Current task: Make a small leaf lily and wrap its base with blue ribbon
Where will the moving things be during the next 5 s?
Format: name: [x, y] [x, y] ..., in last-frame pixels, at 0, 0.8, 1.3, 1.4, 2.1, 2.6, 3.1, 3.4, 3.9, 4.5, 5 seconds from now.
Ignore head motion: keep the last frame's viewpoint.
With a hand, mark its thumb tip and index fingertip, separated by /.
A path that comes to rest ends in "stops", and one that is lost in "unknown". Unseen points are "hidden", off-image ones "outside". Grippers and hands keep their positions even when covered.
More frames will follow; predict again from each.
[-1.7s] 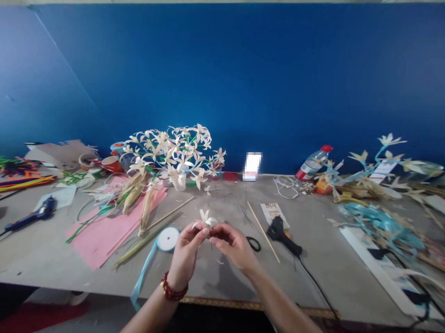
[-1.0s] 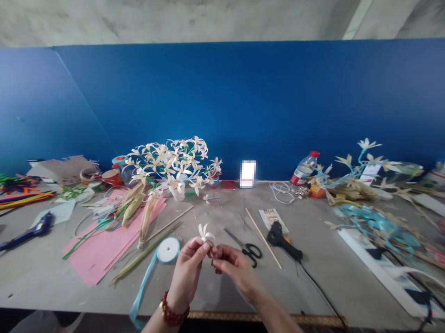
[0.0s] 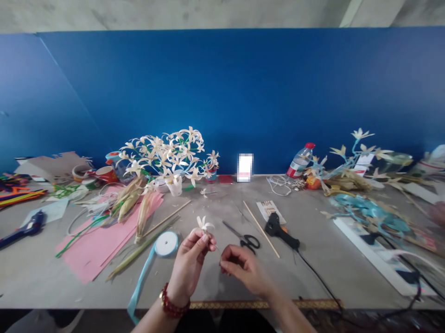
small cream leaf lily: [204, 226] [192, 222] [185, 219] [185, 221] [189, 222] [192, 222] [204, 228] [212, 238] [216, 235] [237, 227] [234, 214]
black-handled scissors: [243, 238] [246, 242] [223, 262] [223, 260] [227, 255] [228, 254] [244, 249] [241, 255] [240, 251] stops
left hand: [208, 236]/[207, 240] [197, 229]/[197, 231] [194, 227]/[192, 229] [194, 228]/[192, 228] [198, 230]/[194, 229] [200, 229]/[198, 229] [209, 235]/[209, 238] [212, 243]/[212, 241] [219, 245]/[220, 249] [206, 241]/[207, 244] [234, 222]/[234, 218]
right hand: [221, 259]/[225, 266] [250, 247]/[247, 245] [221, 277]/[226, 266] [225, 273]/[227, 261] [231, 264]/[231, 255] [232, 263]/[232, 261] [250, 258]/[250, 251] [252, 263]/[248, 260] [222, 250]/[219, 247] [239, 242]/[241, 250] [236, 225]/[238, 232]

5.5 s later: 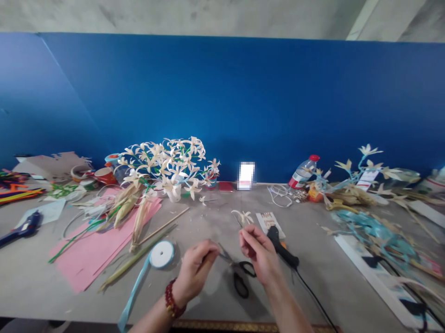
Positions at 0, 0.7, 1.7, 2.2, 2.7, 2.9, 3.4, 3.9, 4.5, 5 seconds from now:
small cream leaf lily: [243, 219] [249, 213] [259, 222] [240, 227] [234, 232] [232, 238] [220, 235] [236, 222] [226, 229] [232, 224]
left hand: [218, 252]/[220, 256] [214, 243]/[218, 239] [177, 244]/[192, 227] [192, 252]/[202, 232] [189, 244]/[209, 222] [180, 231]/[206, 219] [166, 237]/[198, 227] [129, 244]/[129, 247] [218, 248]/[217, 250] [120, 283]/[127, 281]
right hand: [243, 231]/[245, 238] [250, 225]/[251, 232] [259, 235]/[259, 234] [241, 241]/[239, 242] [234, 246]/[233, 251] [230, 251]/[228, 257] [223, 245]/[224, 252] [235, 233]/[236, 240] [228, 240]/[227, 248] [235, 235]/[235, 242]

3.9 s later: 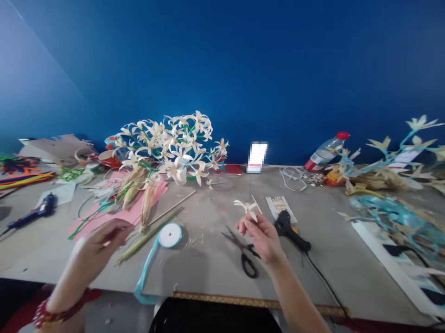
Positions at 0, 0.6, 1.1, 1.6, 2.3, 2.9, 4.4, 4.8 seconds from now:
small cream leaf lily: [247, 209] [236, 217] [243, 211] [234, 215] [239, 233] [228, 223] [229, 245] [231, 250]
left hand: [136, 228]/[137, 230] [227, 234]/[226, 236] [129, 265]/[137, 263] unknown
right hand: [246, 220]/[247, 227] [239, 229]/[238, 236] [246, 222]/[246, 229] [237, 227]/[238, 232] [240, 247]/[237, 250] [232, 241]/[230, 253] [233, 252]/[225, 255] [232, 250]/[224, 253]

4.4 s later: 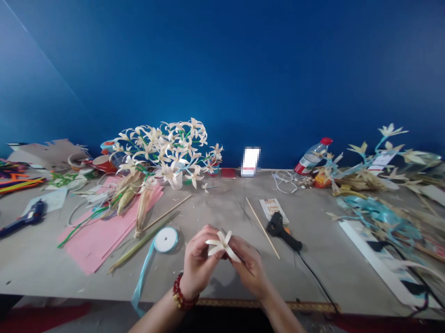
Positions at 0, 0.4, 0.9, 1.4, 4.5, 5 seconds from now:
small cream leaf lily: [223, 245] [225, 250] [224, 240] [219, 233] [111, 257] [83, 306]
light blue ribbon on a white spool: [153, 248] [153, 248] [153, 248] [153, 248] [188, 276] [185, 285]
right hand: [227, 252]/[221, 256] [227, 250]/[219, 253] [226, 249]/[219, 246] [222, 247]/[218, 258] unknown

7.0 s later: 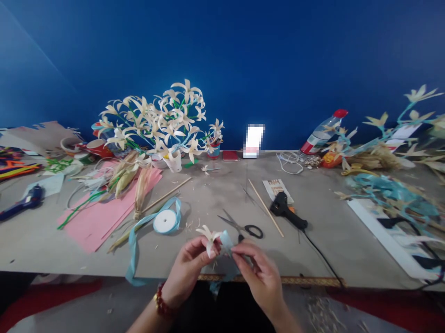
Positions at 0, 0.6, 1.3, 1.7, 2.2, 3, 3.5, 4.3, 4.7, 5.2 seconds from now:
small cream leaf lily: [209, 237] [217, 220] [217, 209] [217, 209] stops
light blue ribbon on a white spool: [222, 246] [218, 260] [220, 238] [220, 235] [220, 235] [212, 256] stops
black hot glue gun: [286, 211] [286, 211] [286, 208] [290, 203] [334, 190] [241, 229] stops
left hand: [215, 249]/[213, 253] [219, 234]/[216, 236] [219, 222]/[216, 223] stops
right hand: [236, 255]/[232, 252] [263, 260]/[261, 278] [289, 214]/[292, 204] [291, 210]/[289, 204] [330, 197]/[316, 193] [235, 235]/[236, 233] [233, 232]/[236, 235] [233, 233]/[239, 239] stops

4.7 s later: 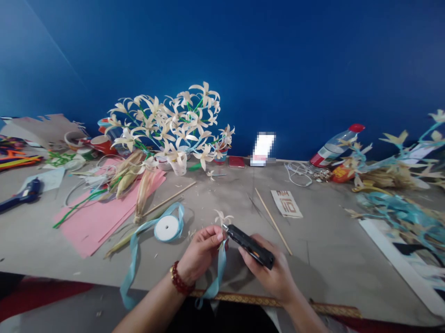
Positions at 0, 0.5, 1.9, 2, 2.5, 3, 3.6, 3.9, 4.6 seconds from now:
small cream leaf lily: [222, 219] [222, 219] [224, 220] [222, 220] [223, 224] [216, 239] [221, 249] [235, 255] [231, 250]
light blue ribbon on a white spool: [218, 274] [218, 275] [219, 276] [218, 272] [219, 278] [224, 290] [258, 326] [245, 331] [252, 317]
black hot glue gun: [250, 246] [249, 247] [289, 234] [304, 224] [306, 233] stops
left hand: [224, 235]/[223, 239] [224, 235]/[223, 238] [224, 235]/[222, 240] [224, 235]/[222, 239] [227, 239]/[224, 242] [225, 255]/[222, 258] [227, 269]/[226, 275] [240, 278]/[235, 280] [235, 268]/[233, 277]
right hand: [243, 249]/[248, 256] [243, 251]/[246, 257] [276, 237]/[269, 238] [290, 228]/[291, 225] [286, 245]/[282, 240] [238, 266]/[242, 269] [280, 273]/[270, 262] [257, 281]/[256, 278] [254, 277]/[258, 289]

